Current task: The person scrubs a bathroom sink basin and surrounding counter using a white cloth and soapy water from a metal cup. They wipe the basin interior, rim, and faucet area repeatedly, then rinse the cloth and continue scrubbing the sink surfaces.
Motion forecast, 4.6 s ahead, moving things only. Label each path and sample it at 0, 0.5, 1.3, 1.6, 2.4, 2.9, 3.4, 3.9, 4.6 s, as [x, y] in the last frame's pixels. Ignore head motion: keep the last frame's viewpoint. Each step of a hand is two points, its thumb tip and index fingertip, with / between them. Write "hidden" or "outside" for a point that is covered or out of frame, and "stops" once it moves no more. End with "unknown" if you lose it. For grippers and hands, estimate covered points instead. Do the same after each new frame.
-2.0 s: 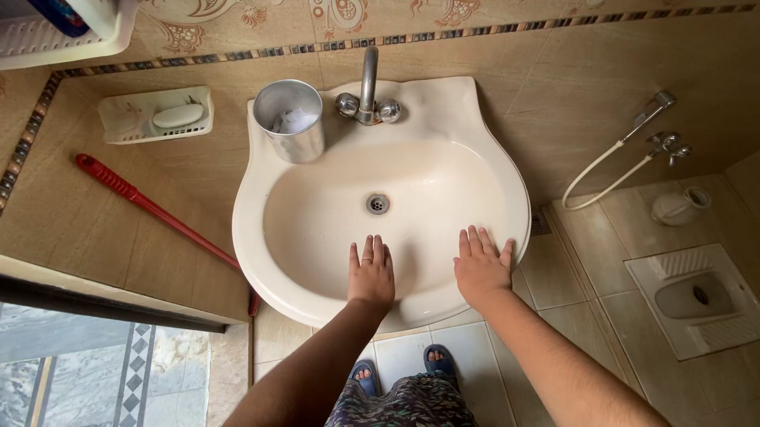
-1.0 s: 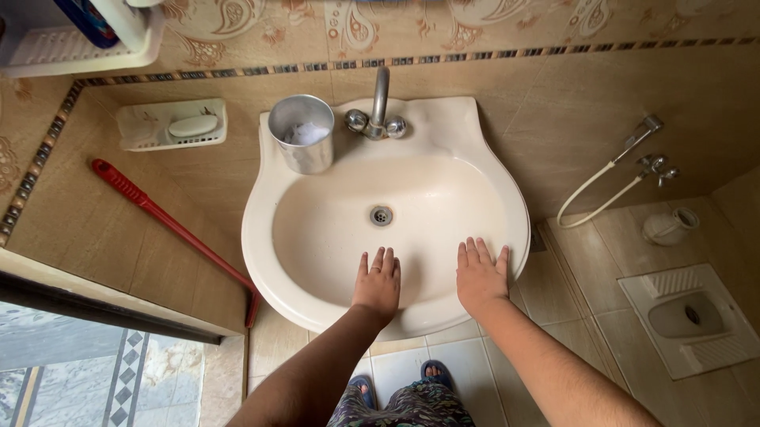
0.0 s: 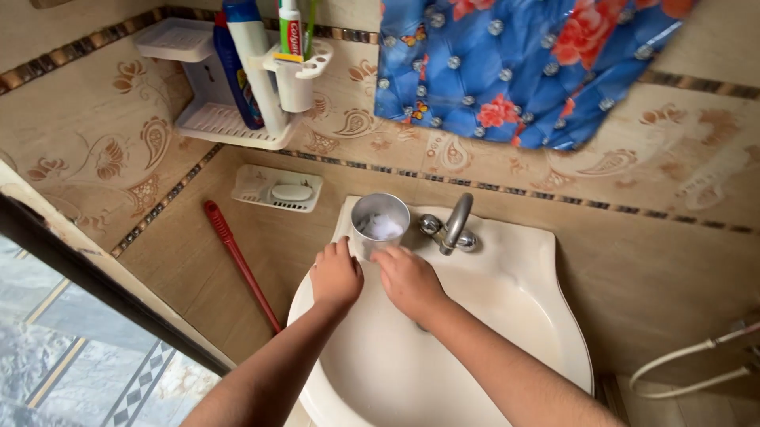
white cloth: [382, 227] hidden hidden [391, 244] [379, 239] [389, 226] hidden hidden [389, 222]
left hand: [355, 261]/[344, 238] [362, 211]/[349, 199] [355, 209]/[354, 196] [354, 208]/[351, 194] [360, 215]/[357, 206] stops
right hand: [383, 269]/[376, 258] [388, 232]/[371, 224] [368, 233]/[372, 237] [378, 228]/[377, 228] [373, 232]/[377, 228] [371, 238]/[374, 240] [378, 227]/[378, 229] [373, 233]/[376, 238] [364, 235]/[369, 237]

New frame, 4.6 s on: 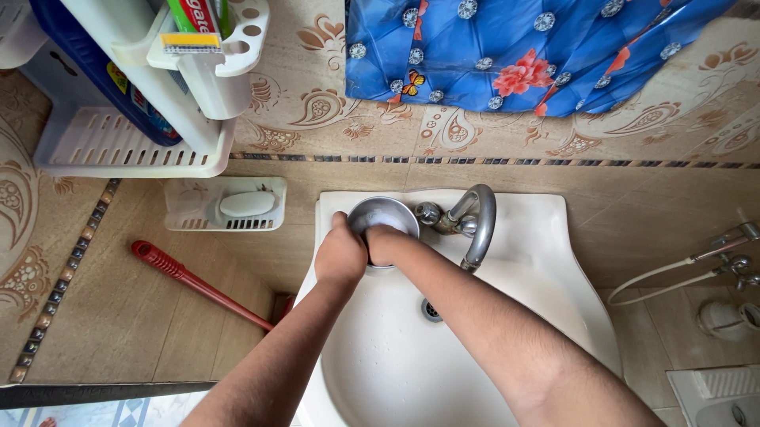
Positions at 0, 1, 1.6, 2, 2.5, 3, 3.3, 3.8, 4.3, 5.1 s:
white cloth: [382, 221] [381, 260] [383, 222] [384, 215] [430, 185] [536, 206] [512, 232] [524, 237] [542, 241] [545, 230]
left hand: [350, 234]/[344, 223] [349, 235]/[342, 228] [343, 220]/[340, 222] [338, 215]/[327, 213] [357, 195]/[351, 179] [527, 206]/[502, 184] [515, 206]/[500, 191] [515, 213]/[511, 193] [533, 277]/[547, 255] [503, 287]/[495, 257]
right hand: [359, 251]/[363, 246] [368, 244]/[365, 245] [382, 219]/[377, 202] [387, 213]/[379, 193] [443, 172]/[431, 159] [578, 175]/[554, 172] [508, 239]/[512, 213] [500, 249]/[512, 219] [524, 258]/[535, 223] [519, 243]/[540, 208]

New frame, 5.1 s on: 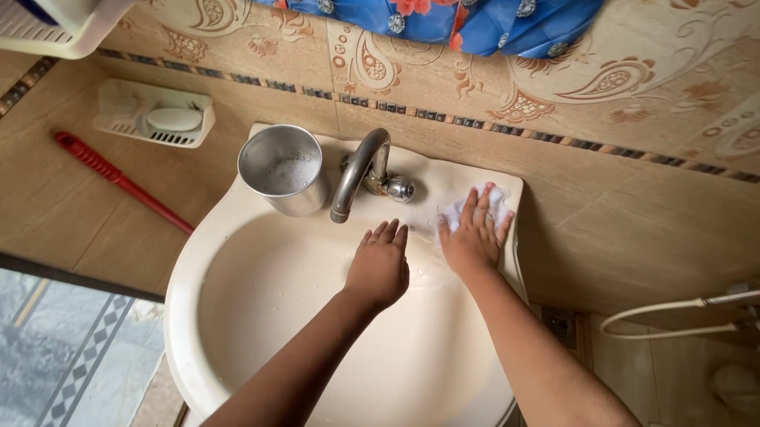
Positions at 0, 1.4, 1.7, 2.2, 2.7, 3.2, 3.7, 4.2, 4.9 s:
white cloth: [474, 213] [452, 186] [411, 179] [473, 180] [485, 190] [453, 181] [489, 188] [478, 192] [463, 230]
left hand: [396, 259]/[400, 226] [403, 258]/[394, 212] [400, 263]/[391, 212] [408, 255]/[398, 206] [405, 260]/[399, 212] [400, 257]/[393, 210] [413, 257]/[404, 211] [409, 261]/[395, 212] [403, 251]/[393, 216]
right hand: [442, 221]/[475, 188] [441, 215]/[433, 180] [413, 206]/[398, 174] [470, 208]/[454, 174] [489, 221]/[477, 189] [455, 204]/[437, 176] [496, 204]/[475, 182] [490, 212]/[471, 189] [464, 255]/[448, 226]

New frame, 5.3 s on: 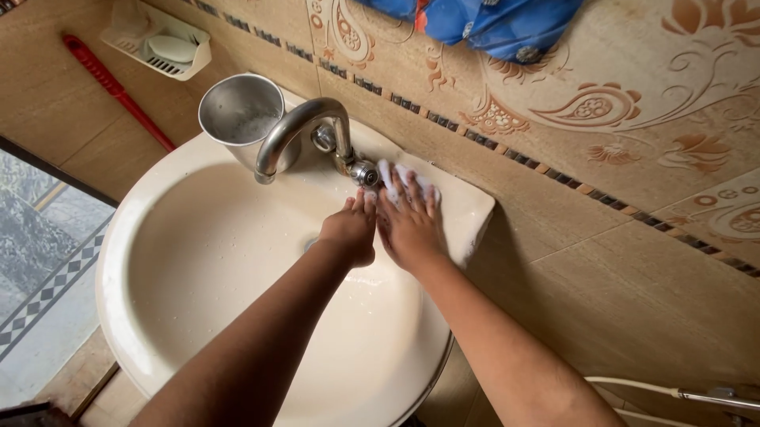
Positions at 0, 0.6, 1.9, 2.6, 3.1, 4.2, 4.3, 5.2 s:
white cloth: [406, 187] [447, 192] [423, 243] [333, 367] [389, 339] [346, 357] [339, 359] [346, 373]
left hand: [360, 239]/[368, 197] [365, 242]/[377, 197] [368, 248]/[375, 204] [307, 335]/[313, 323] [307, 356]/[298, 363] [306, 348]/[302, 336] [303, 345]/[302, 333] [307, 344]/[308, 349]
right hand: [379, 221]/[381, 186] [411, 223]/[415, 174] [399, 276]/[396, 263] [303, 388]/[309, 384] [372, 364]/[372, 356] [313, 378]/[327, 377] [305, 384]/[316, 382] [317, 404]/[322, 389]

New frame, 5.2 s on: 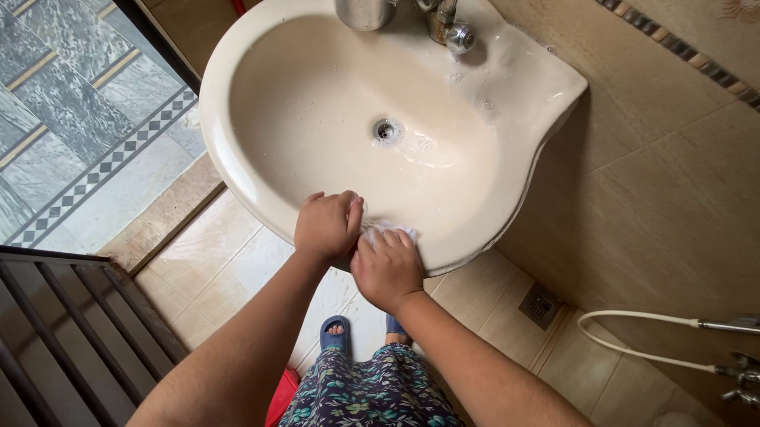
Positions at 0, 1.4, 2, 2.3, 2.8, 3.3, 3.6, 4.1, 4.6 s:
white cloth: [389, 235] [449, 188] [410, 226] [425, 205] [442, 171] [411, 151] [451, 153] [402, 171] [399, 197]
left hand: [357, 201]/[353, 211] [352, 200]/[343, 213] [381, 203]/[383, 185] [441, 222]/[429, 199] [458, 211]/[455, 193] [421, 172]/[417, 146] [466, 175]/[465, 155] [401, 161]/[398, 165] [429, 212]/[433, 183]
right hand: [359, 255]/[364, 245] [434, 213]/[443, 217] [415, 232]/[407, 222] [465, 186]/[463, 186] [470, 180]/[469, 182] [469, 178]/[467, 182] [463, 181]/[465, 184] stops

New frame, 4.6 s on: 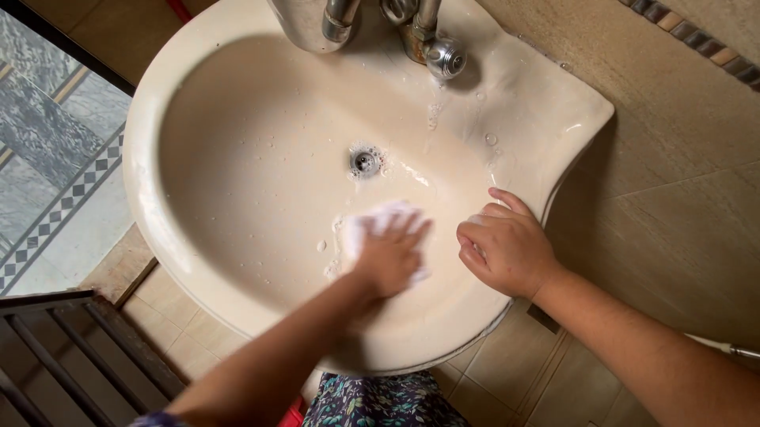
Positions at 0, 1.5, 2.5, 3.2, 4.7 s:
white cloth: [387, 237] [391, 241] [352, 196] [370, 179] [298, 244]
left hand: [423, 255]/[427, 216] [417, 256]/[418, 219] [221, 227]/[225, 202] [218, 209]/[211, 178] [212, 204]/[211, 188]
right hand: [464, 243]/[468, 245] [457, 240]/[466, 244] [331, 199]/[349, 169] [347, 196]/[356, 160] [289, 264]/[272, 232]

